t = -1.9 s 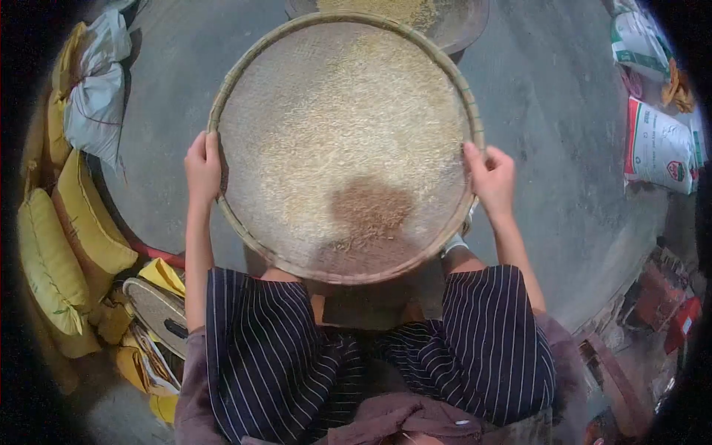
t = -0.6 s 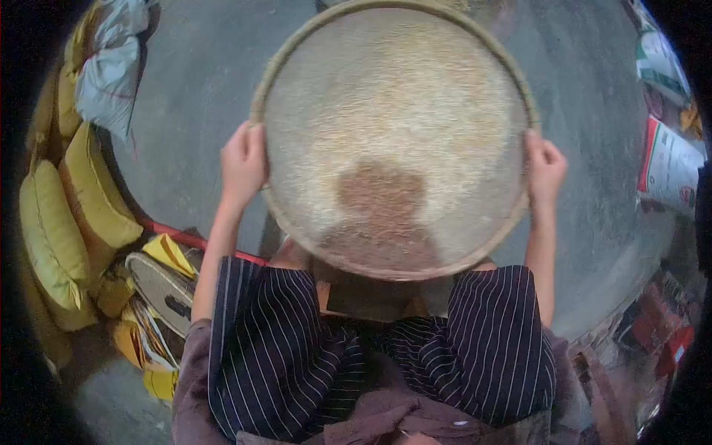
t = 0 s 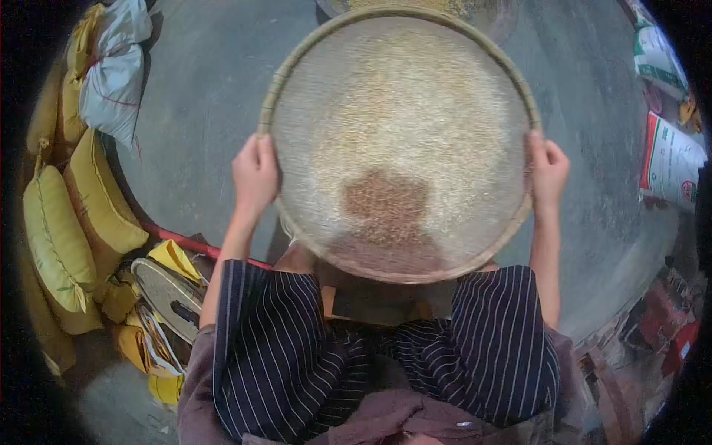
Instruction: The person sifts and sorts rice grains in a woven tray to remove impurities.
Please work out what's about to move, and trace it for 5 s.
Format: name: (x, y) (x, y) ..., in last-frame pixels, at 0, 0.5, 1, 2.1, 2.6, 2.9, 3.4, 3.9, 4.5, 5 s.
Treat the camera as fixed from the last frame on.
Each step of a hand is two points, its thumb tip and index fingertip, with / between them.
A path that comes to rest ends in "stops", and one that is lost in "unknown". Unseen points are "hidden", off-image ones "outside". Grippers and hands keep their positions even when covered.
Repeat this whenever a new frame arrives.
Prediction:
round woven bamboo tray of rice: (399, 144) (376, 143) (387, 151) (387, 152) (387, 152) (388, 152) (387, 156) (386, 155) (384, 151) (387, 150)
left hand: (261, 133)/(262, 148) (251, 134)/(252, 146) (270, 155)/(270, 163) (360, 128)/(355, 109) (364, 120)/(361, 112) (360, 122)/(360, 101) (358, 122)/(359, 118) (355, 119)/(359, 114) outside (333, 33)/(336, 21)
right hand: (532, 130)/(531, 159) (504, 145)/(508, 171) (504, 153)/(514, 177) (501, 144)/(504, 151) stops

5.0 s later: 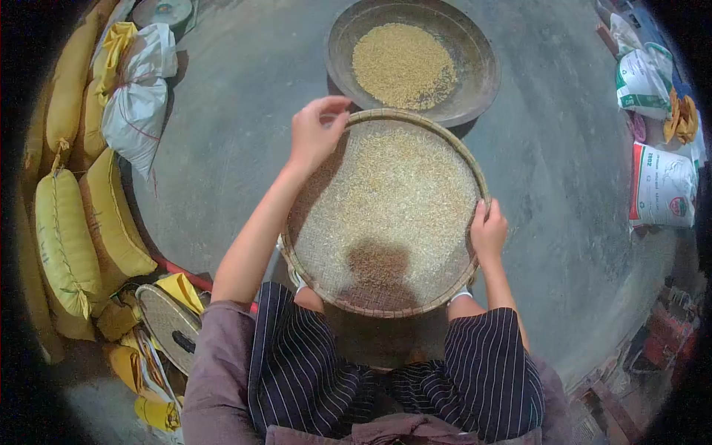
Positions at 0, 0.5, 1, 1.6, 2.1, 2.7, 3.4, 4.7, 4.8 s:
left hand: (345, 113)/(347, 102) (378, 143)/(375, 129) (375, 138)/(373, 132) (373, 139)/(371, 134) (378, 109)/(377, 110) (371, 172)/(367, 162) (371, 185)/(372, 180) (354, 196)/(354, 188) (353, 195)/(353, 189)
right hand: (481, 202)/(485, 211) (482, 202)/(489, 195) (482, 202)/(487, 197) stops

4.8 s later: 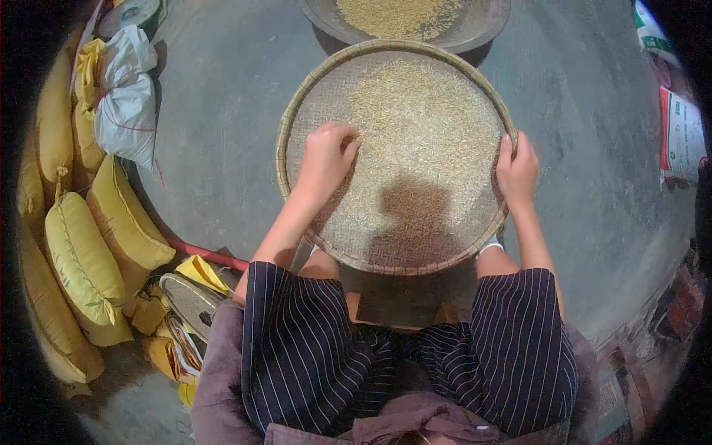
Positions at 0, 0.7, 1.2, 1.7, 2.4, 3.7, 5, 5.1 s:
round woven bamboo tray of rice: (396, 157) (396, 157) (397, 157) (396, 157) (396, 157) (397, 156) (402, 149) (380, 156)
left hand: (354, 142)/(354, 135) (347, 31)/(348, 31) (348, 77)/(342, 70) (356, 109)/(354, 100) (355, 107)/(354, 97) (286, 134)/(269, 121) (271, 122)/(266, 110) (252, 125)/(247, 115)
right hand: (506, 137)/(509, 134) (506, 137)/(508, 136) (507, 136)/(509, 138) (506, 137)/(511, 134) (506, 136)/(510, 137) (507, 137)/(511, 134) (526, 134)/(528, 127) (513, 137)/(516, 131)

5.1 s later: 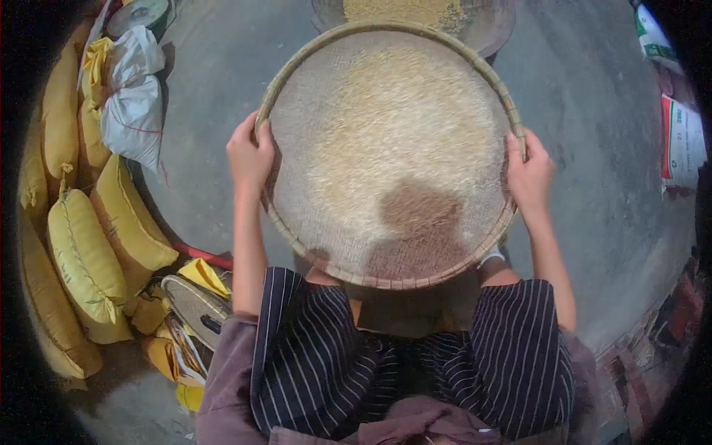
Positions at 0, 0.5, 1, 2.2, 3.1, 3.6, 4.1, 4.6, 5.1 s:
round woven bamboo tray of rice: (390, 155) (427, 150) (398, 159) (406, 164) stops
left hand: (265, 121)/(260, 112) (294, 128)/(289, 120) (280, 128)/(273, 118) (293, 148)/(288, 136) (166, 152)/(154, 134) (165, 228)/(153, 206) (174, 263)/(165, 242) (332, 105)/(328, 89) (373, 108)/(369, 100)
right hand: (519, 133)/(522, 128) (543, 124)/(542, 119) (521, 143)/(526, 134) (464, 161)/(468, 152) (476, 160)/(473, 152) (484, 140)/(479, 136) (409, 14)/(417, 5) (442, 96)/(441, 81) (397, 82)/(393, 72)

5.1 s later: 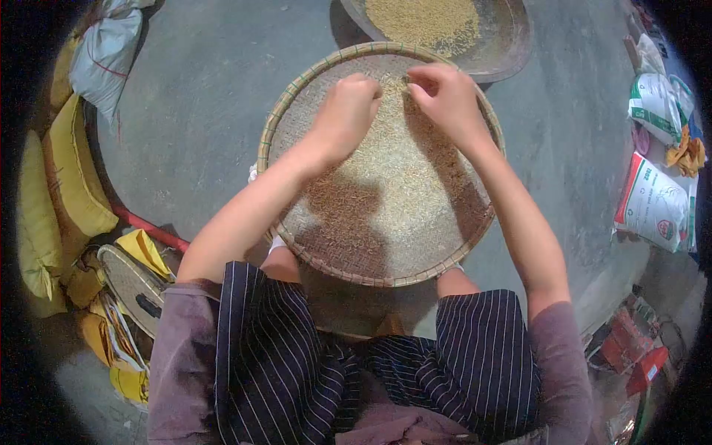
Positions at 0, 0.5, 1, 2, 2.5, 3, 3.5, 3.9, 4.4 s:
left hand: (379, 101)/(377, 92) (376, 42)/(374, 39) (362, 63)/(363, 53) (365, 106)/(362, 103) (403, 43)/(403, 25) (383, 105)/(384, 90) (380, 98)/(380, 90) (420, 13)/outside (410, 60)/(415, 44)
right hand: (414, 83)/(412, 71) (390, 88)/(392, 84) (397, 78)/(400, 77) (446, 42)/(448, 32) (446, 93)/(446, 85) (444, 98)/(446, 90) (444, 99)/(445, 90) (443, 102)/(446, 92) (427, 96)/(427, 90)

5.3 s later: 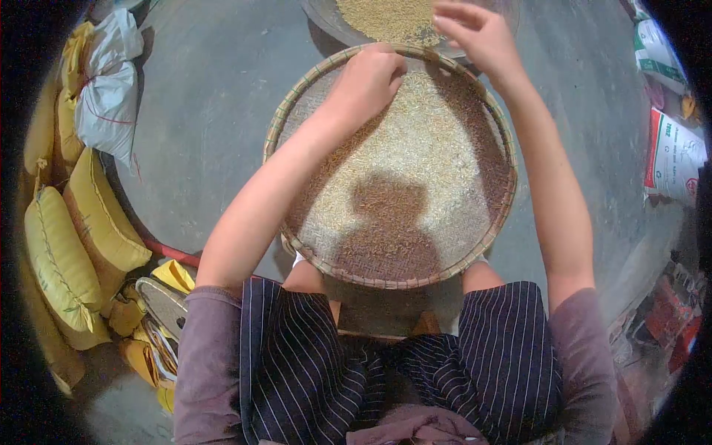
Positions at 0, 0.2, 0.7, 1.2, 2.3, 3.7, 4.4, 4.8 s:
left hand: (400, 78)/(401, 65) (397, 83)/(400, 73) (394, 84)/(395, 73) (396, 79)/(396, 74) (379, 18)/outside (331, 172)/(328, 160) stops
right hand: (431, 17)/(434, 5) (457, 37)/(455, 32) (462, 48)/(458, 42) (460, 47)/(457, 43) (440, 78)/(439, 67) (424, 155)/(436, 138) (430, 149)/(431, 139) (369, 209)/(373, 197)

